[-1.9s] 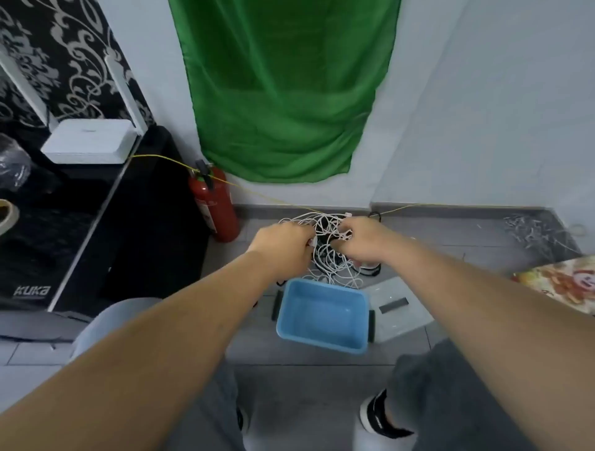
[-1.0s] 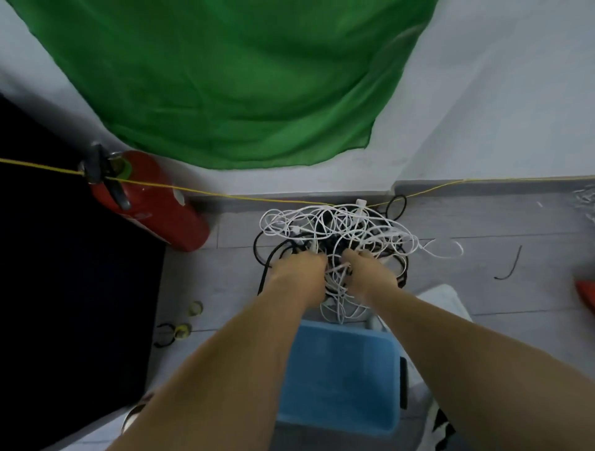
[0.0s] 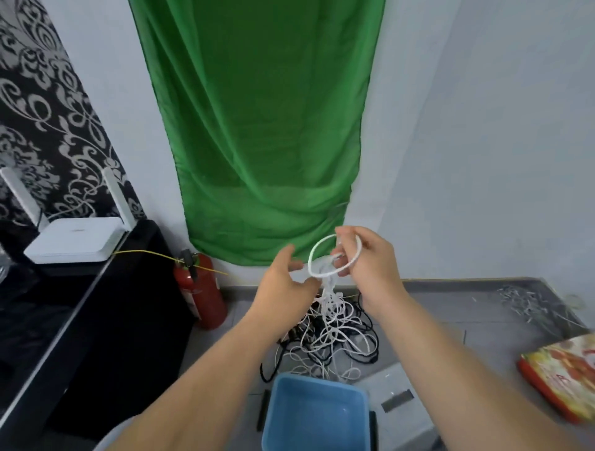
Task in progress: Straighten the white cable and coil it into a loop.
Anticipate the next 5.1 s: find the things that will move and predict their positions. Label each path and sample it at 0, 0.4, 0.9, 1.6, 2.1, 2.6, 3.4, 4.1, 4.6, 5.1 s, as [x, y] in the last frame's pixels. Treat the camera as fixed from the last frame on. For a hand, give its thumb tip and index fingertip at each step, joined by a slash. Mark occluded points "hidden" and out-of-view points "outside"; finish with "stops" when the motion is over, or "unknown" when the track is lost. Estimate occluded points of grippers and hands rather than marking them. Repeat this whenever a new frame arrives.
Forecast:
white power cable with plug: [333, 265] [338, 277] [321, 265] [356, 277] [346, 231] [323, 255] [325, 280] [330, 245] [348, 289] [350, 282]
left hand: [320, 278]/[290, 239] [331, 276]/[326, 289] [320, 220]/[325, 237] [315, 268]/[313, 274] [269, 215]/[275, 257] [316, 250]/[303, 260] [331, 272]/[315, 289] [326, 258]/[316, 269] [324, 325]/[314, 331] [336, 282]/[331, 288]
right hand: [341, 231]/[334, 235] [322, 236]/[319, 241] [313, 291]/[320, 291] [343, 225]/[342, 242] [369, 223]/[358, 236] [307, 266]/[302, 262] [318, 248]/[306, 265] [339, 244]/[335, 258] [387, 218]/[372, 222] [353, 246]/[340, 254]

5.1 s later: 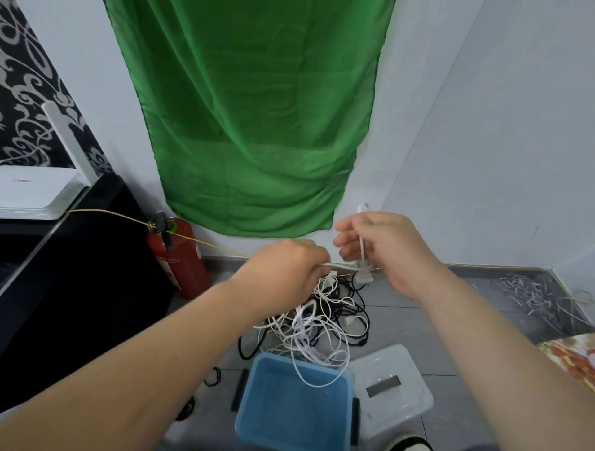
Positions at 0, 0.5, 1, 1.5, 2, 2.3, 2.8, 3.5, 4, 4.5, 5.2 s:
white power cable with plug: [346, 266] [291, 248] [295, 232] [328, 239] [332, 231] [328, 233] [326, 245] [335, 254] [325, 222] [359, 251] [310, 230]
left hand: [328, 265]/[322, 271] [280, 235]/[283, 236] [212, 274]/[217, 270] [330, 230]/[331, 246] [342, 243]/[313, 245] [348, 276]/[320, 290] [328, 230]/[322, 211] [307, 219]/[315, 234] [310, 221]/[314, 230] [305, 296]/[324, 298] [303, 225]/[301, 226]
right hand: [353, 222]/[337, 231] [300, 262]/[316, 287] [384, 200]/[407, 222] [354, 205]/[366, 230] [361, 196]/[354, 219] [362, 196]/[350, 214] [343, 210]/[356, 229] [327, 218]/[316, 234] [353, 201]/[368, 216] [410, 190]/[396, 193] [323, 231]/[340, 259]

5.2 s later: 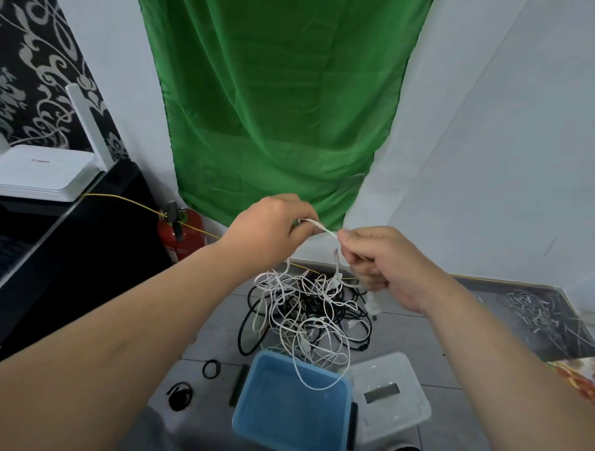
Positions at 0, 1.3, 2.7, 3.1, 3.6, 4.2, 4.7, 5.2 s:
white power cable with plug: [325, 231] [369, 232] [340, 233] [355, 252] [378, 268] [346, 236] [342, 237] [373, 253]
left hand: [318, 225]/[316, 226] [321, 224]/[312, 240] [319, 230]/[298, 248] [314, 284]/[328, 288] [324, 290]/[345, 302] [316, 239]/[318, 238] [242, 255]/[248, 258] [368, 254]/[369, 264]
right hand: [339, 233]/[355, 262] [387, 217]/[411, 231] [352, 216]/[359, 239] [401, 207]/[400, 207] [399, 218]/[386, 229] [368, 235]/[394, 252] [415, 222]/[433, 241] [403, 214]/[416, 236]

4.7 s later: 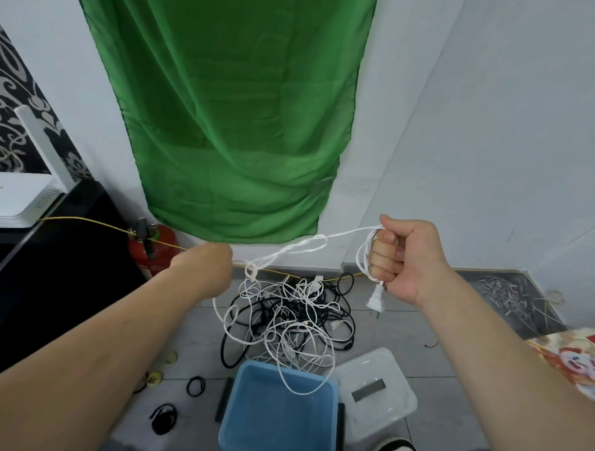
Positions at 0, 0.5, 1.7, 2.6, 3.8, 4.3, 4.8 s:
white power cable with plug: [311, 242] [340, 255] [350, 258] [333, 247] [317, 250] [327, 226] [343, 254]
left hand: [215, 268]/[222, 270] [334, 256]/[336, 266] [309, 243]/[309, 251] [336, 270]/[333, 279] [296, 235]/[287, 248] [258, 215]/[267, 236] [274, 242]/[268, 219]
right hand: [378, 222]/[395, 239] [366, 215]/[377, 236] [379, 222]/[369, 236] [361, 213]/[370, 237] [317, 236]/[338, 266] [375, 230]/[394, 243] [370, 216]/[387, 233]

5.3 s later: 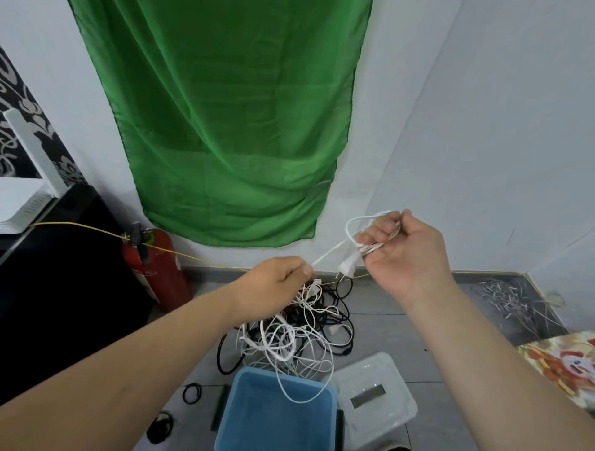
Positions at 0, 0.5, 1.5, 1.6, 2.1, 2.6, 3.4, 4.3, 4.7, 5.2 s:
white power cable with plug: [351, 244] [329, 270] [324, 254] [324, 255] [351, 244] [331, 260] [347, 244] [307, 257] [336, 253] [339, 261]
left hand: [313, 267]/[311, 284] [316, 274]/[333, 279] [304, 278]/[290, 284] [314, 248]/[313, 250] [317, 309]/[325, 296] [312, 243]/[309, 244] [288, 256]/[288, 270] [305, 259]/[308, 247] [289, 256]/[296, 261] [295, 259]/[295, 282]
right hand: [394, 212]/[391, 217] [333, 251]/[337, 276] [343, 225]/[366, 248] [340, 223]/[361, 249] [382, 206]/[375, 214] [326, 240]/[331, 279] [376, 219]/[384, 232] [310, 258]/[332, 292] [351, 224]/[370, 248] [366, 228]/[370, 235]

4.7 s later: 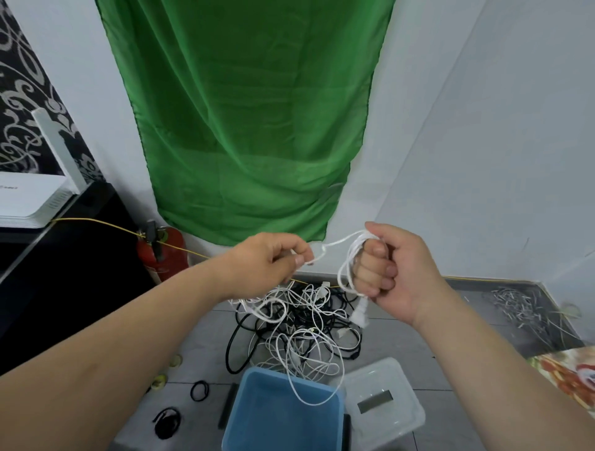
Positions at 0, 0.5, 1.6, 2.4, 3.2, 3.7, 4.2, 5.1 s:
white power cable with plug: [350, 256] [352, 264] [335, 275] [381, 262] [379, 259] [321, 269] [397, 257] [326, 263]
left hand: [302, 258]/[310, 263] [308, 261]/[307, 283] [321, 246]/[309, 252] [285, 260]/[291, 276] [354, 266]/[352, 272] [309, 235]/[308, 250] [342, 325]/[337, 331] [293, 252]/[288, 260]
right hand: [366, 227]/[385, 251] [380, 232]/[384, 239] [328, 259]/[337, 297] [409, 242]/[428, 248] [374, 221]/[362, 237] [335, 231]/[334, 270] [427, 221]/[404, 227] [337, 226]/[353, 259]

